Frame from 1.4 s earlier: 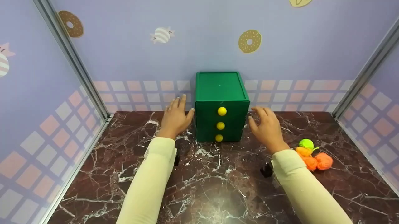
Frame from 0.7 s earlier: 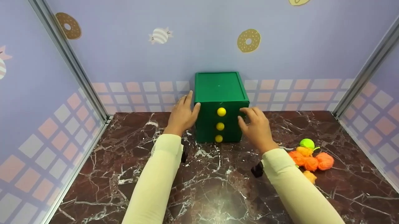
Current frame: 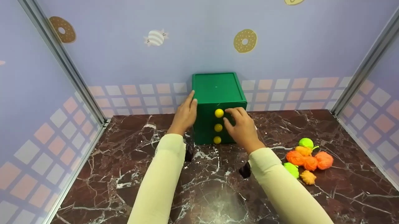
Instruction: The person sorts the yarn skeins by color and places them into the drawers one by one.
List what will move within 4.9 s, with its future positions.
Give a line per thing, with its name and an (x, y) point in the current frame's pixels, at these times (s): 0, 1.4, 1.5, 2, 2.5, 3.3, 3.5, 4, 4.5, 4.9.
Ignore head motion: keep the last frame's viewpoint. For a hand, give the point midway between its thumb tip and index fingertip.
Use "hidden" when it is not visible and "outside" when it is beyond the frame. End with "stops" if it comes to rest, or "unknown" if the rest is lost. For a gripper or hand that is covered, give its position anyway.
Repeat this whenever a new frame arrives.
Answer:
green plastic drawer with yellow knob: (219, 111) (220, 110) (221, 110) (221, 111) (221, 114) (222, 119) (222, 120) stops
right hand: (223, 112) (214, 111) (214, 111) (215, 112) (215, 116) (216, 121) (216, 122) (217, 124) stops

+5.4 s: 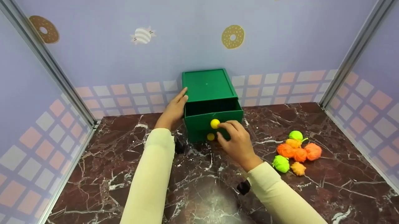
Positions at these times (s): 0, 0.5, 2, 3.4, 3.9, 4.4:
right hand: (216, 127) (221, 133) (244, 141) (262, 152) (272, 160) (275, 161)

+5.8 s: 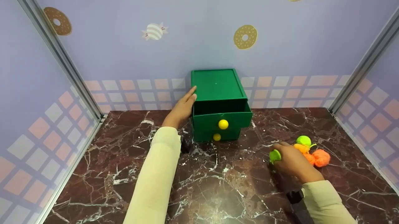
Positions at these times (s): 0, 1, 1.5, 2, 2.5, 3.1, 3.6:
neon green yarn skein: (277, 157) (270, 142) (269, 136) (268, 130) (269, 123) (266, 116) (262, 111)
right hand: (272, 154) (264, 138) (262, 133) (263, 128) (264, 122) (261, 115) (258, 110)

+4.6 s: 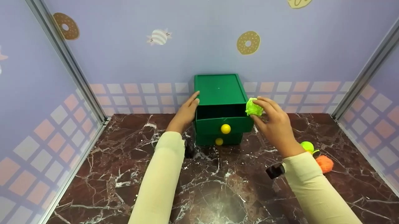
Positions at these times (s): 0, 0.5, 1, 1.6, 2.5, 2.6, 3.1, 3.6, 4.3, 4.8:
neon green yarn skein: (254, 108) (248, 107) (246, 108) (238, 116) stops
right hand: (250, 106) (244, 105) (241, 105) (242, 107) (253, 107) (254, 108) (261, 109) (268, 111) (276, 114) (281, 117)

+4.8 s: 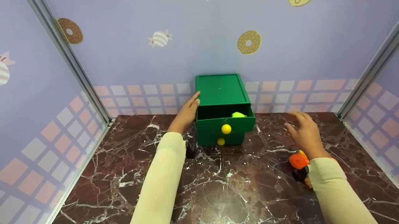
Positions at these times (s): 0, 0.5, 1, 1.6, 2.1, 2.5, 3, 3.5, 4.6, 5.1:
neon green yarn skein: (309, 147) (309, 147) (309, 147) (309, 147) (309, 147) (310, 146) (311, 147) (309, 143) (300, 133) (296, 129)
right hand: (283, 116) (287, 119) (293, 121) (297, 130) (299, 136) (301, 140) (303, 142) (301, 138) (293, 127) (290, 124)

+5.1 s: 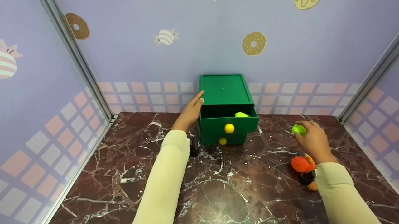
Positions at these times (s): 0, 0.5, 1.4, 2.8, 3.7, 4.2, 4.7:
neon green yarn skein: (300, 130) (294, 125) (281, 117) (266, 107) (251, 106) (245, 107) (239, 110)
right hand: (293, 125) (288, 120) (274, 113) (259, 104) (245, 103) (238, 104) (232, 107)

